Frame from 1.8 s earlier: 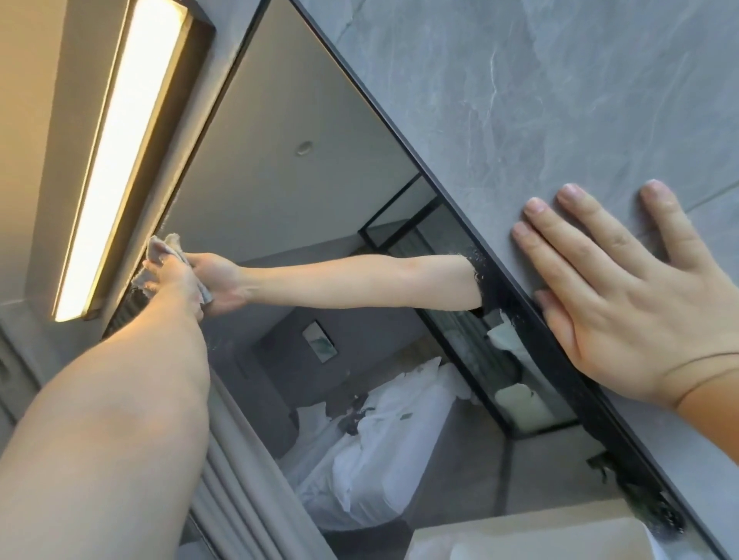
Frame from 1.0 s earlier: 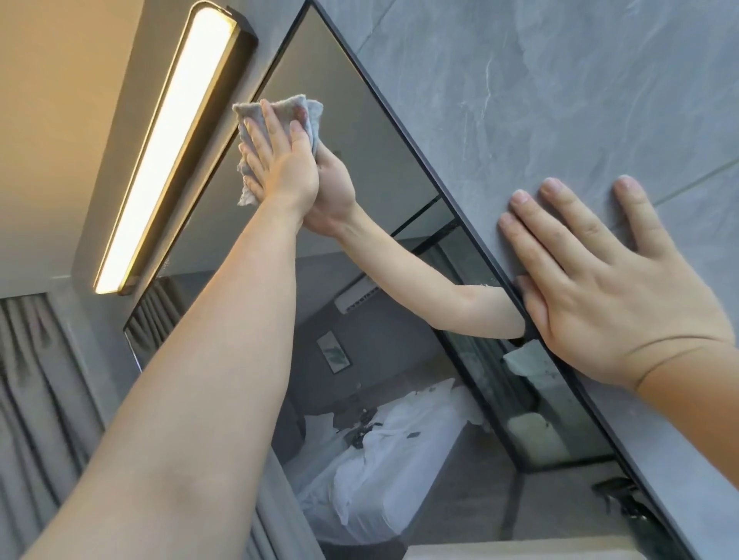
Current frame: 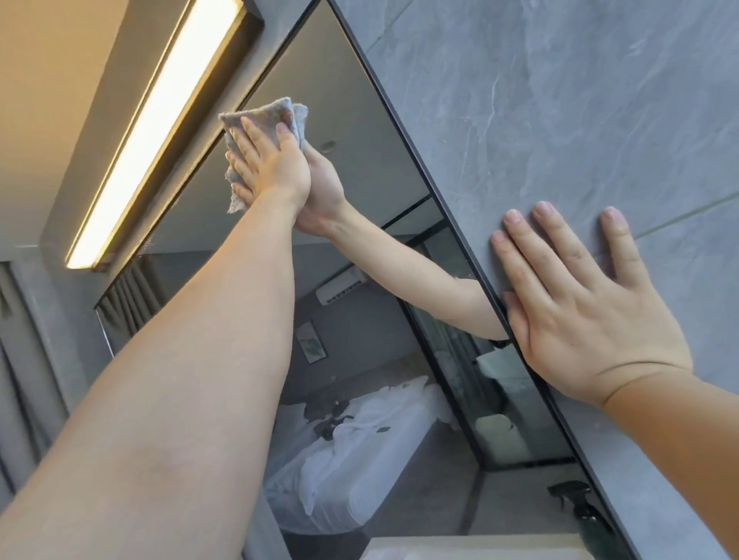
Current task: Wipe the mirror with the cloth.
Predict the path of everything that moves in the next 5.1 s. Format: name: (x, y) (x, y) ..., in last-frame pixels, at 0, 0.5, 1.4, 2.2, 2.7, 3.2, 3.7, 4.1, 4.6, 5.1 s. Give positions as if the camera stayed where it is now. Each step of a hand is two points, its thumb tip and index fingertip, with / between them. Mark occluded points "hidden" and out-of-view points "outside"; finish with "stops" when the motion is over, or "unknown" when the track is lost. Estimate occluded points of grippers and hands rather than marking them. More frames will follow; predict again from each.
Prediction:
light gray cleaning cloth: (262, 144) (342, 115) (401, 200) (479, 382) (550, 509) (564, 538) (427, 378) (306, 450) (432, 455) (314, 539)
left hand: (277, 127)/(241, 121) (379, 122)/(338, 80) (443, 226)/(408, 177) (535, 427)/(501, 354) outside/(580, 480) outside/(600, 516) (476, 396)/(420, 351) (302, 432)/(281, 453) (449, 454)/(396, 440) (289, 524)/(302, 547)

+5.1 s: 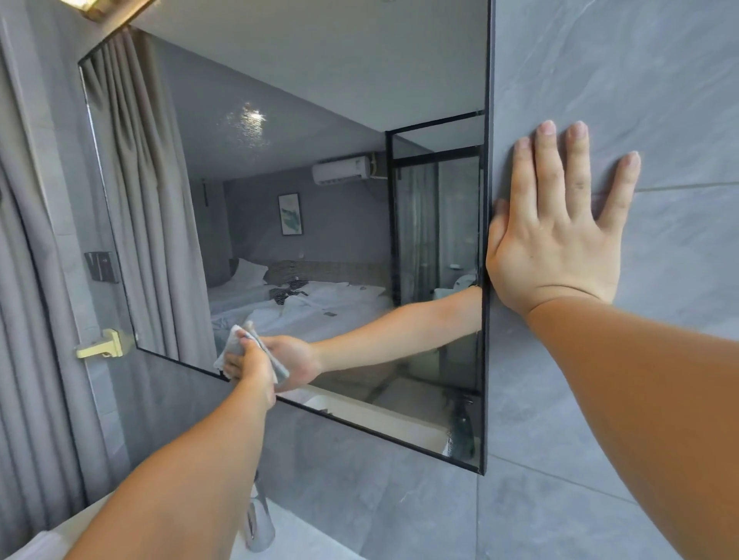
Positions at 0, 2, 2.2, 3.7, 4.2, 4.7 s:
light gray cleaning cloth: (247, 353) hidden (286, 78) (257, 70) outside outside

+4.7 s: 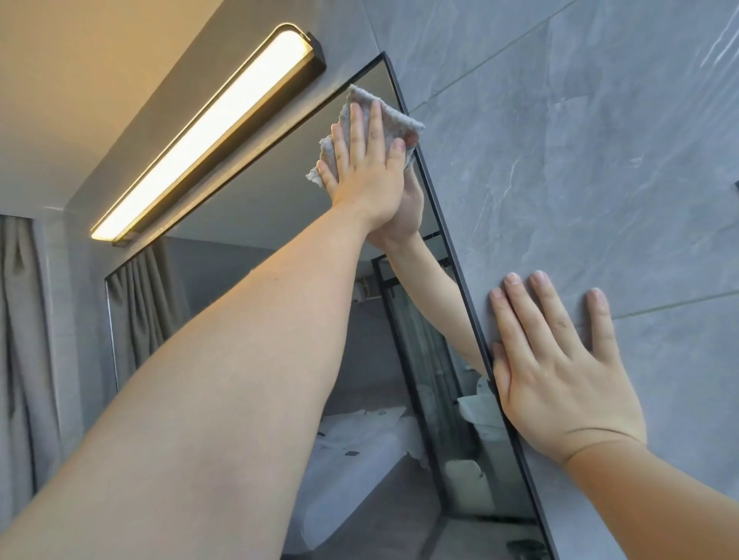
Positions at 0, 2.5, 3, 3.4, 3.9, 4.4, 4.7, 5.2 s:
light gray cleaning cloth: (364, 140) (238, 264) (278, 226) (286, 241) (353, 191) (395, 171) (388, 174) (309, 216)
left hand: (393, 139)/(370, 103) (247, 244)/(229, 252) (293, 216)/(268, 198) (302, 229)/(274, 215) (373, 203)/(358, 161) (424, 189)/(412, 141) (413, 195)/(405, 149) (324, 205)/(296, 185)

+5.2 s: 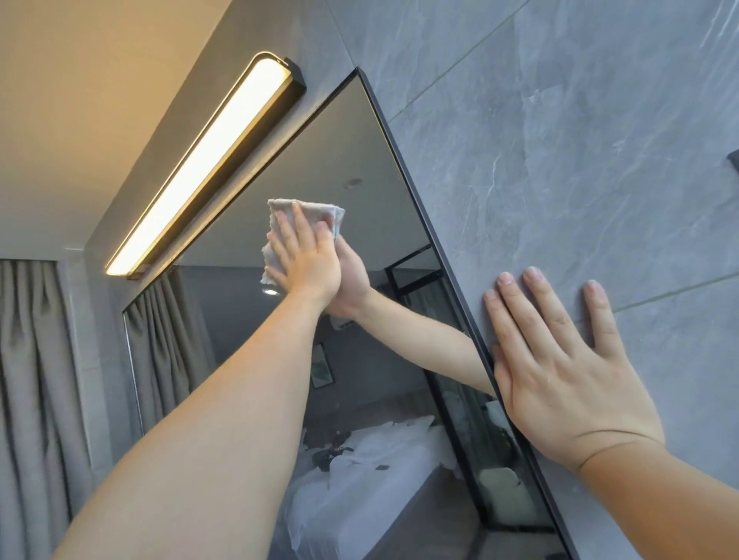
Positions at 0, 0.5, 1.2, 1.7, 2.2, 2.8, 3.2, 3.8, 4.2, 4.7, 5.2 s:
light gray cleaning cloth: (301, 234) (326, 225) (314, 269) (276, 333) (275, 352) (401, 300) (276, 363) (320, 366) (258, 458) (400, 443) (322, 436)
left hand: (315, 222)/(287, 205) (347, 223)/(325, 190) (331, 268)/(307, 241) (288, 312)/(261, 310) (286, 340)/(262, 331) (427, 325)/(409, 276) (289, 348)/(261, 342) (339, 367)/(306, 344) (261, 436)/(243, 457) (436, 460)/(395, 413) (337, 428)/(302, 415)

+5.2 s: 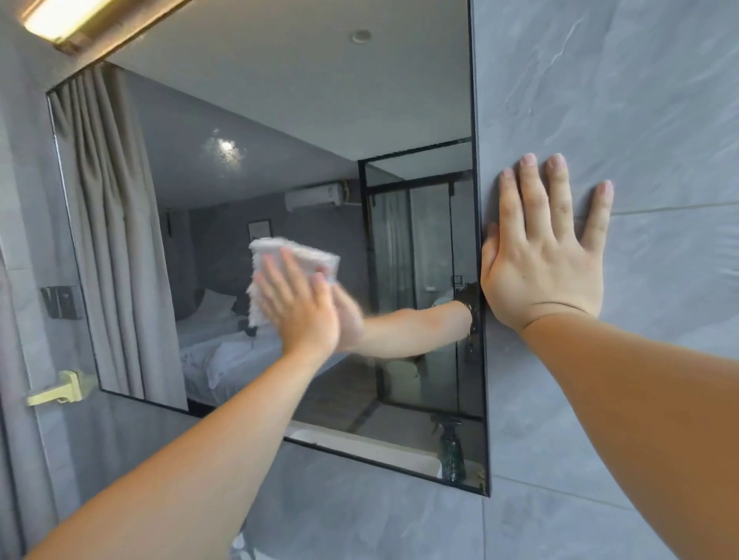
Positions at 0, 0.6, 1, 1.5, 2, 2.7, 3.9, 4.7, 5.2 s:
light gray cleaning cloth: (291, 276) (425, 230) (425, 228) (302, 253) (382, 321) (431, 421) (368, 282) (270, 287) (398, 260)
left hand: (308, 271)/(273, 253) (466, 276)/(456, 215) (469, 273)/(456, 213) (324, 260)/(293, 230) (416, 339)/(382, 294) (455, 463)/(461, 410) (399, 314)/(386, 264) (290, 273)/(256, 260) (417, 288)/(419, 241)
right hand: (505, 226)/(522, 166) (498, 224)/(518, 169) (518, 325)/(532, 273) (508, 323)/(531, 273) stops

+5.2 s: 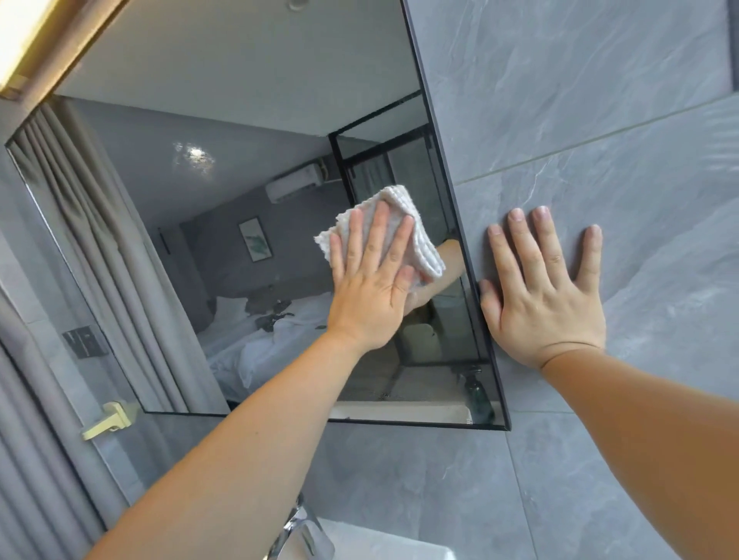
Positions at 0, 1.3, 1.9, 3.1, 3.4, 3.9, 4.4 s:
light gray cleaning cloth: (381, 236) (358, 149) (275, 145) (245, 50) outside outside outside
left hand: (405, 258)/(397, 213) (394, 161)/(358, 115) (293, 129)/(247, 115) (258, 18)/(210, 18) outside outside outside
right hand: (494, 274)/(509, 222) (495, 275)/(507, 225) (496, 233)/(499, 188) (449, 76)/(448, 13) stops

